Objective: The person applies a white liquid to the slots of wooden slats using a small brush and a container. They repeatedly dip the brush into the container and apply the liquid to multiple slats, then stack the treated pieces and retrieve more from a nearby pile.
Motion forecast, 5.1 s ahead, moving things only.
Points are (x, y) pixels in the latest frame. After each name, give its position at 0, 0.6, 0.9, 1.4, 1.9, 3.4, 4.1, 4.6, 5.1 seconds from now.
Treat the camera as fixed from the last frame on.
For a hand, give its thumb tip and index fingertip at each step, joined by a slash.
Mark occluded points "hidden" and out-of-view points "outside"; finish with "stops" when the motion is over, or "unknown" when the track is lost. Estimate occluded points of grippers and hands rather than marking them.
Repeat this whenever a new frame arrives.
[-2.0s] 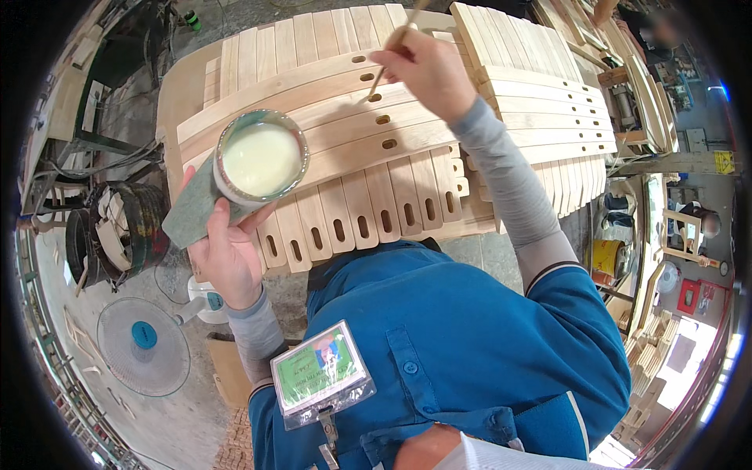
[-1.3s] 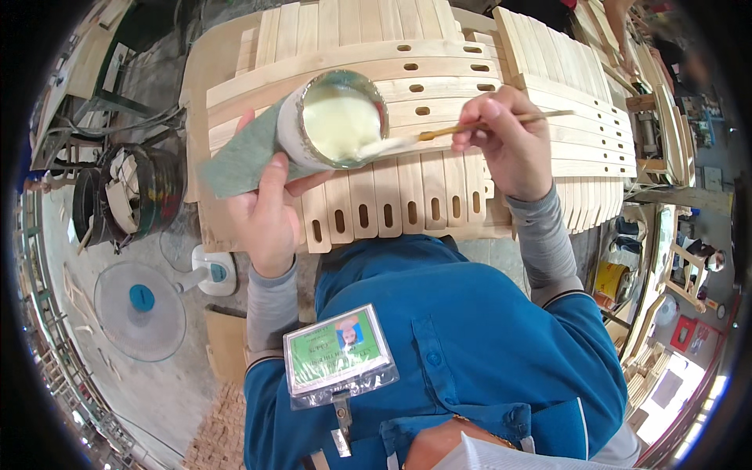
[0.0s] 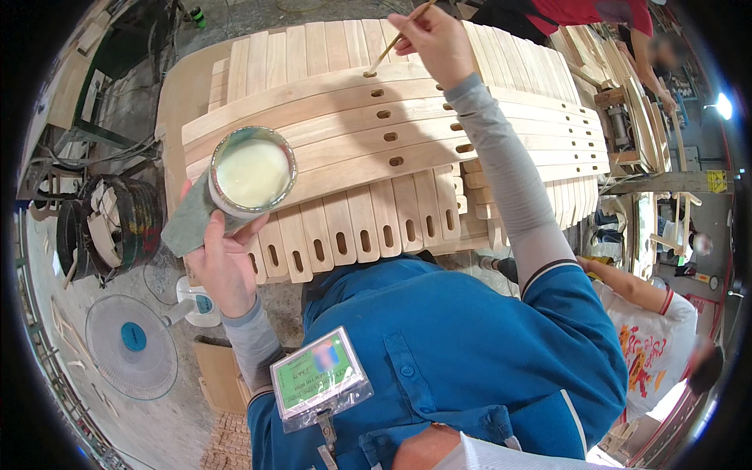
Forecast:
round cup of white glue: (251, 172) (254, 163) (274, 150) (324, 136) (322, 132) (353, 133) (350, 135) (320, 138) (314, 134)
thin wooden brush: (402, 34) (382, 30) (460, 53) (465, 139) (509, 48) (493, 114) (523, 67) (471, 51) (457, 52)
gray-green sandpaper piece: (188, 221) (184, 216) (192, 201) (230, 171) (247, 160) (256, 157) (274, 157) (249, 169) (241, 173)
left hand: (216, 215)/(194, 181) (213, 210)/(187, 173) (225, 195)/(200, 153) (264, 171)/(243, 122) (276, 164)/(260, 126) (293, 162)/(272, 112) (305, 164)/(295, 126) (277, 170)/(263, 133) (266, 171)/(256, 131)
right hand: (392, 22)/(402, 29) (369, 31)/(380, 33) (465, 36)/(456, 44) (470, 117)/(461, 121) (503, 36)/(501, 42) (495, 111)/(488, 108) (525, 55)/(520, 58) (453, 53)/(459, 57) (444, 50)/(451, 53)

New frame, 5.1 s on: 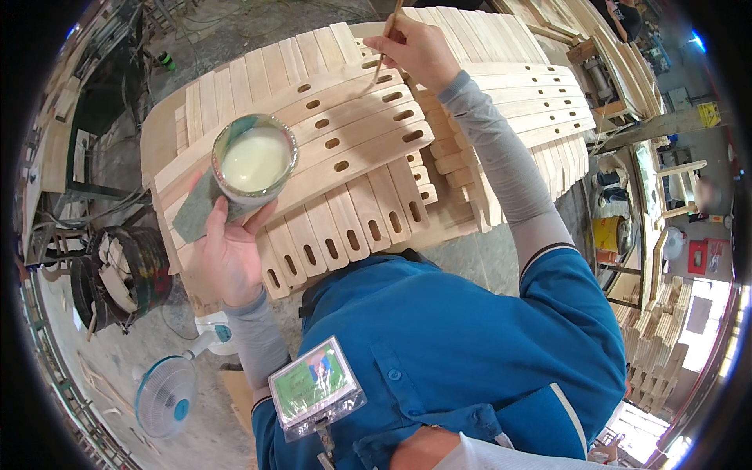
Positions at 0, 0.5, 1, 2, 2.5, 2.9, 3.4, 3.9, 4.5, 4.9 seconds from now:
round cup of white glue: (254, 160) (282, 155) (318, 153) (275, 173) (284, 182) (303, 179) (311, 172) (290, 179) (293, 182) (310, 182)
thin wooden brush: (387, 41) (412, 101) (405, 119) (407, 52) (444, 63) (411, 153) (478, 75) (431, 72) (440, 74) (427, 153)
gray-green sandpaper piece: (197, 209) (204, 206) (243, 191) (214, 219) (215, 231) (219, 228) (243, 212) (225, 225) stops
left hand: (217, 203)/(205, 169) (230, 200)/(210, 157) (268, 189)/(252, 150) (237, 214)/(221, 180) (242, 225)/(219, 189) (248, 222)/(225, 177) (269, 210)/(255, 174) (251, 221)/(233, 186) (251, 222)/(233, 186) (256, 219)/(235, 175)
right hand: (370, 43)/(382, 44) (415, 95)/(403, 97) (420, 104)/(415, 108) (392, 59)/(400, 55) (449, 59)/(441, 55) (400, 148)/(403, 150) (476, 63)/(475, 68) (411, 78)/(419, 76) (421, 76)/(424, 75) (431, 151)/(421, 146)

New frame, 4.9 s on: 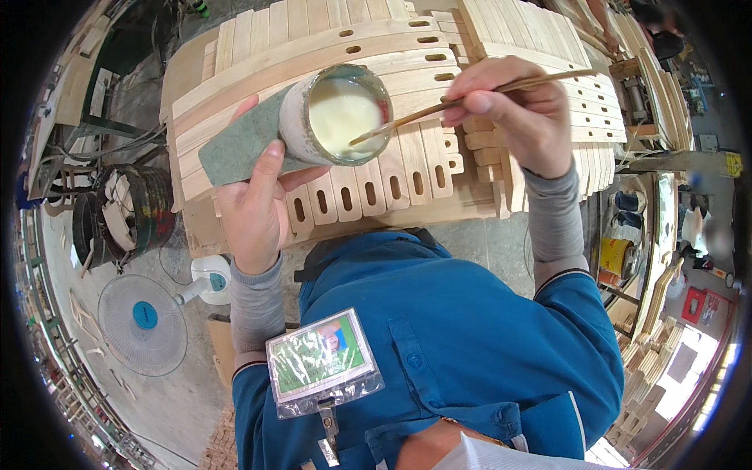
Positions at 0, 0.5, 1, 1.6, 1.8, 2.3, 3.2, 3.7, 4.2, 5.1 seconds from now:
round cup of white glue: (338, 115) (359, 122) (302, 123) (358, 175) (349, 164) (321, 122) (528, 100) (632, 138) (598, 135) (561, 138)
thin wooden brush: (472, 98) (465, 109) (509, 68) (463, 65) (490, 63) (591, 131) (657, 160) (666, 163) (632, 144) (616, 121)
gray-green sandpaper piece: (240, 143) (271, 145) (227, 162) (290, 185) (287, 183) (263, 152) (506, 111) (625, 144) (582, 150) (544, 162)
left hand: (273, 144)/(258, 98) (301, 145)/(288, 106) (253, 157)/(242, 122) (307, 192)/(326, 174) (304, 190)/(323, 169) (282, 154)/(295, 131) (515, 123)/(510, 96) (631, 149)/(621, 118) (589, 151)/(584, 131) (553, 161)/(545, 143)
right hand: (477, 96)/(467, 91) (495, 94)/(487, 97) (499, 58)/(498, 63) (451, 67)/(464, 67) (474, 67)/(478, 69) (594, 133)/(593, 120) (667, 165)/(663, 159) (670, 165)/(670, 161) (645, 142)/(640, 141) (611, 121)/(610, 121)

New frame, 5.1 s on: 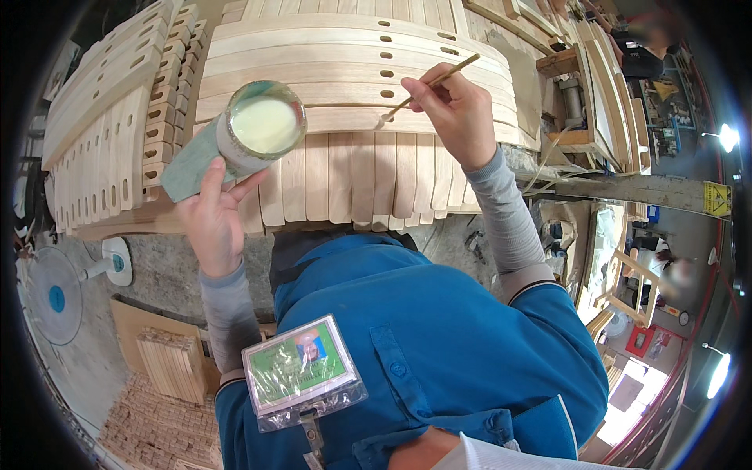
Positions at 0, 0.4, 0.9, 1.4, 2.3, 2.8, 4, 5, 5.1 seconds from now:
round cup of white glue: (262, 125) (267, 130) (259, 125) (310, 120) (315, 102) (291, 100) (293, 74) (314, 71) (311, 72)
thin wooden brush: (431, 86) (443, 61) (425, 63) (498, 115) (459, 53) (422, 42) (427, 28) (460, 25) (455, 23)
gray-green sandpaper piece: (192, 167) (195, 171) (185, 168) (215, 155) (235, 129) (214, 133) (210, 107) (236, 96) (232, 96)
left hand: (213, 163)/(218, 138) (220, 166)/(225, 141) (210, 162)/(208, 134) (244, 155)/(246, 121) (263, 127)/(261, 98) (241, 127)/(240, 102) (238, 104)/(242, 80) (266, 94)/(265, 70) (261, 95)/(260, 72)
right hand: (411, 84)/(421, 87) (431, 51)/(434, 55) (406, 58)/(417, 65) (504, 112)/(498, 102) (446, 44)/(449, 52) (405, 40)/(417, 45) (408, 27)/(415, 30) (460, 17)/(458, 25) (452, 13)/(451, 21)

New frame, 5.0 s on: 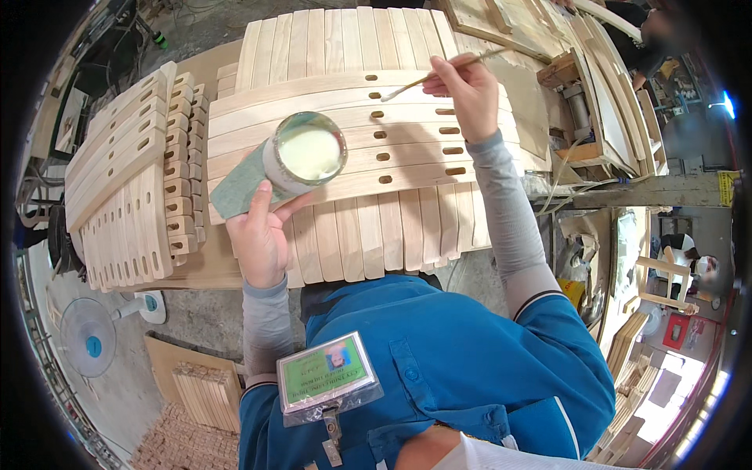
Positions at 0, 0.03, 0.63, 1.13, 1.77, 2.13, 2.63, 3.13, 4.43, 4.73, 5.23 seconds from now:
round cup of white glue: (305, 152) (303, 151) (275, 154) (271, 145) (261, 148) (263, 140) (268, 128) (277, 129) (313, 158) (327, 152) (369, 160)
thin wooden brush: (442, 72) (437, 70) (384, 59) (454, 47) (413, 47) (365, 40) (574, 40) (582, 51) (559, 138) (561, 140) (512, 177)
gray-green sandpaper piece: (239, 187) (235, 186) (216, 188) (212, 177) (203, 184) (211, 172) (215, 155) (218, 156) (240, 186) (244, 180) (267, 188)
left hand: (265, 183)/(260, 155) (261, 183)/(257, 157) (239, 185)/(236, 163) (234, 174)/(231, 153) (225, 180)/(219, 160) (229, 168)/(230, 150) (229, 155)/(235, 141) (239, 156)/(248, 142) (263, 188)/(263, 162) (275, 183)/(273, 151) (303, 189)/(297, 143)
right hand: (440, 63)/(440, 71) (432, 59)/(433, 67) (373, 63)/(385, 65) (437, 39)/(431, 49) (400, 47)/(407, 44) (356, 49)/(372, 51) (566, 27)/(565, 28) (588, 42)/(586, 42) (564, 135)/(556, 131) (577, 139)/(564, 137) (513, 178)/(508, 169)

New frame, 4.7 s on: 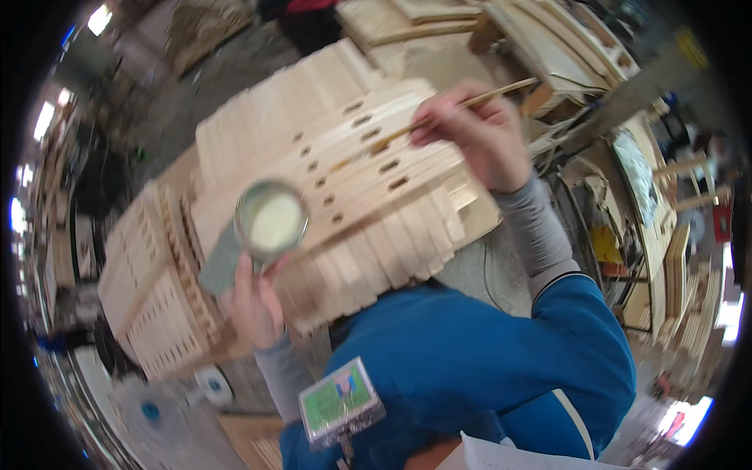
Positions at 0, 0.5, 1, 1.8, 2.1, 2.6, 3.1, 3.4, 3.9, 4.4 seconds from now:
round cup of white glue: (271, 220) (291, 218) (308, 205) (246, 164) (247, 165) (269, 170) (306, 169) (324, 164) (279, 183) (274, 186)
thin wooden brush: (432, 119) (388, 184) (374, 176) (360, 77) (356, 77) (377, 79) (363, 110) (371, 120) (373, 86) (381, 81)
gray-green sandpaper piece: (220, 263) (229, 266) (251, 246) (214, 197) (214, 198) (218, 211) (248, 207) (270, 196) (233, 222) (227, 226)
left hand: (240, 258)/(234, 234) (251, 258)/(238, 226) (271, 239)/(261, 214) (230, 190)/(230, 180) (231, 190)/(231, 180) (238, 206)/(232, 188) (270, 202)/(261, 178) (288, 193)/(283, 173) (250, 217)/(248, 199) (245, 219)/(239, 201)
right hand: (448, 107)/(436, 112) (389, 184)/(382, 179) (397, 149)/(392, 156) (345, 82)/(355, 79) (342, 80)/(356, 76) (370, 73)/(366, 76) (378, 97)/(375, 103) (389, 99)/(382, 108) (359, 94)/(363, 94) (358, 95)/(370, 92)

